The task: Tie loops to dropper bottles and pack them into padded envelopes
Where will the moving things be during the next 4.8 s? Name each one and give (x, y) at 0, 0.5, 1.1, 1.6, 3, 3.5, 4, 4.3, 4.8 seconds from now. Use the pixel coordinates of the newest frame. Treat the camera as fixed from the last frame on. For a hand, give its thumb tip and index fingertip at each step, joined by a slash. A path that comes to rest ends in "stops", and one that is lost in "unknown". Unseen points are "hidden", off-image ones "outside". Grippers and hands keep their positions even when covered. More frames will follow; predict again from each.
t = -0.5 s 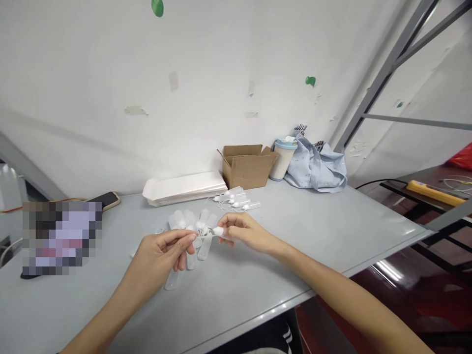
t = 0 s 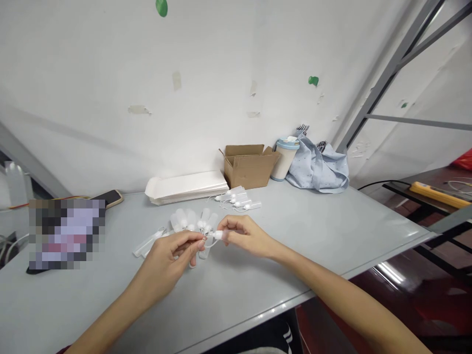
clear dropper bottle with white cap: (224, 236) (224, 237) (224, 239) (225, 245) (225, 250) (166, 211) hidden hidden hidden
clear dropper bottle with white cap: (253, 206) (253, 206) (253, 206) (253, 206) (253, 206) (253, 205) (253, 205) (253, 206) (230, 225)
left hand: (204, 242)/(206, 246) (204, 240)/(208, 242) (205, 243)/(210, 243) (211, 250)/(215, 255) (217, 256)/(213, 274) (152, 219)/(145, 230) (164, 226)/(151, 249) (158, 222)/(149, 246) (192, 238)/(193, 231)
right hand: (224, 237)/(220, 238) (222, 238)/(219, 240) (221, 240)/(220, 242) (221, 252)/(219, 240) (224, 245)/(222, 243) (236, 212)/(231, 207) (255, 202)/(248, 201) (260, 209)/(252, 207) (233, 228)/(229, 227)

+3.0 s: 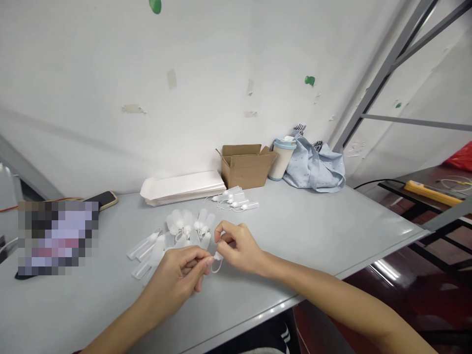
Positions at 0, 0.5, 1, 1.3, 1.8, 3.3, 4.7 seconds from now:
clear dropper bottle with white cap: (221, 252) (159, 213) hidden hidden hidden hidden hidden
clear dropper bottle with white cap: (250, 206) (250, 205) (250, 205) (249, 206) (226, 226) (224, 238) (221, 238)
left hand: (213, 257)/(209, 276) (145, 221)/(139, 232) (158, 228)/(144, 252) (151, 224)/(143, 249) (187, 240)/(189, 232) (200, 239)/(200, 255) (198, 240)/(197, 251)
right hand: (220, 246)/(219, 244) (233, 212)/(227, 207) (252, 202)/(245, 201) (257, 209)/(250, 207) (230, 229)/(225, 228) (224, 231)/(220, 244) (221, 230)/(218, 243)

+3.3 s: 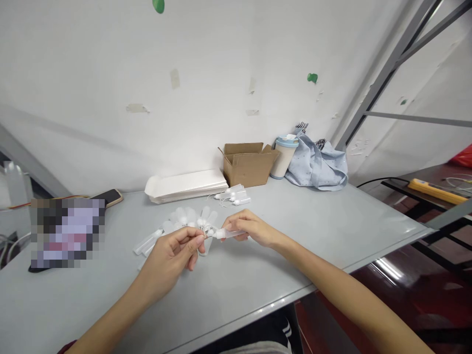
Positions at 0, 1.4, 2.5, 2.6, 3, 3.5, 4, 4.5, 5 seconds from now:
clear dropper bottle with white cap: (228, 234) (225, 234) (221, 240) (222, 237) (220, 242) (168, 210) hidden hidden hidden
clear dropper bottle with white cap: (243, 201) (243, 201) (243, 201) (243, 201) (243, 201) (243, 201) (243, 201) (242, 203) (228, 213)
left hand: (204, 235)/(204, 251) (202, 236)/(201, 247) (194, 228)/(200, 247) (197, 231)/(200, 248) (205, 246)/(205, 259) (152, 218)/(150, 222) (172, 232)/(170, 237) (171, 229)/(171, 234) (187, 230)/(186, 221)
right hand: (227, 228)/(224, 240) (224, 227)/(221, 239) (217, 228)/(228, 243) (218, 226)/(228, 242) (217, 232)/(230, 245) (229, 209)/(229, 210) (247, 206)/(239, 200) (248, 207)/(241, 202) (228, 212)/(224, 213)

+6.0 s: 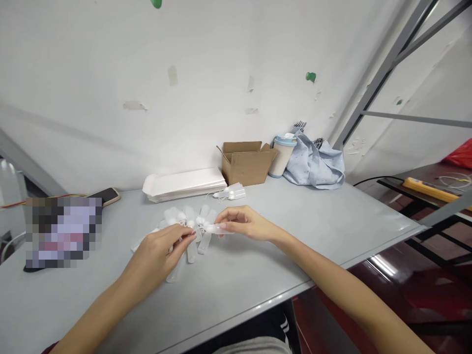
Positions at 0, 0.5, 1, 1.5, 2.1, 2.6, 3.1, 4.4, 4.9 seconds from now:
clear dropper bottle with white cap: (218, 229) (216, 232) (217, 234) (216, 233) (218, 231) (218, 232) (217, 237) (217, 236) (169, 216)
left hand: (194, 236)/(193, 239) (196, 235)/(198, 248) (197, 233)/(198, 251) (200, 237)/(199, 254) (199, 236)/(203, 252) (200, 235)/(199, 257) (203, 240)/(201, 260) (200, 242)/(202, 248) (179, 228)/(178, 235)
right hand: (220, 226)/(216, 228) (218, 228)/(215, 229) (218, 228)/(216, 232) (217, 229)/(213, 233) (221, 224)/(218, 229) (221, 225)/(220, 231) (219, 231)/(217, 235) (217, 225)/(217, 232) (229, 207)/(229, 207)

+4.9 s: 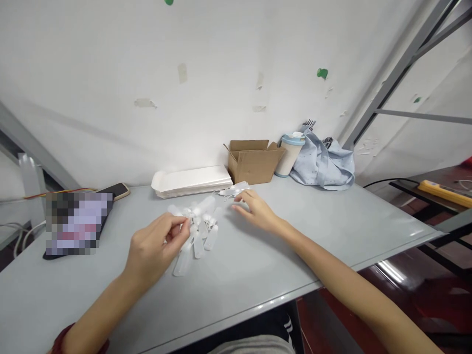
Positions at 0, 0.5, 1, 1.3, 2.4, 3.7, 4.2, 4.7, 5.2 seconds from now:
clear dropper bottle with white cap: (244, 192) (244, 192) (242, 200) (247, 197) (223, 222) (218, 229) (215, 231) (215, 223) (215, 236)
left hand: (187, 223)/(185, 231) (183, 226)/(175, 237) (190, 228)/(179, 242) (193, 231)/(183, 244) (206, 226)/(202, 240) (209, 231)/(202, 246) (206, 229)/(199, 244) (197, 218)/(202, 223) (204, 230)/(201, 244)
right hand: (235, 205)/(235, 205) (247, 203)/(243, 191) (244, 204)/(240, 200) (242, 198)/(241, 199) (228, 219)/(221, 221) (224, 226)/(219, 232) (220, 228)/(213, 235) (221, 221)/(213, 224) (213, 246)/(209, 238)

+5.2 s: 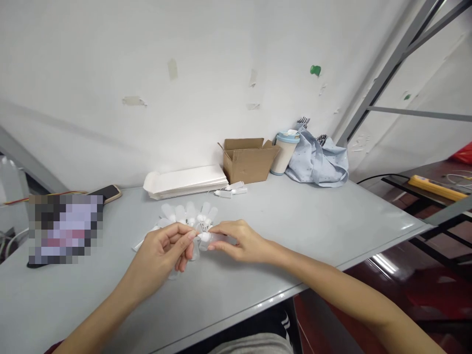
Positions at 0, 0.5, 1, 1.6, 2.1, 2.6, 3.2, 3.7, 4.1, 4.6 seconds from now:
clear dropper bottle with white cap: (210, 237) (177, 209) (169, 211) stops
clear dropper bottle with white cap: (235, 186) (235, 186) (235, 186) (232, 193) (221, 213) (220, 215) (217, 221) (217, 223) (214, 233) (215, 231)
left hand: (199, 232)/(196, 246) (169, 222)/(174, 216) (191, 232)/(194, 230) (194, 231)/(194, 232) (196, 228)/(198, 229) (199, 235)/(197, 232) (203, 237)/(200, 232) (204, 238)/(200, 238) (203, 246)/(199, 252) (204, 242)/(196, 243)
right hand: (208, 248)/(205, 240) (220, 220)/(217, 197) (222, 220)/(222, 200) (235, 194)/(235, 191) (228, 204)/(231, 207) (228, 207)/(231, 210) (224, 211)/(227, 213) (223, 215)/(226, 215) (218, 224)/(222, 224) (219, 220)/(221, 222)

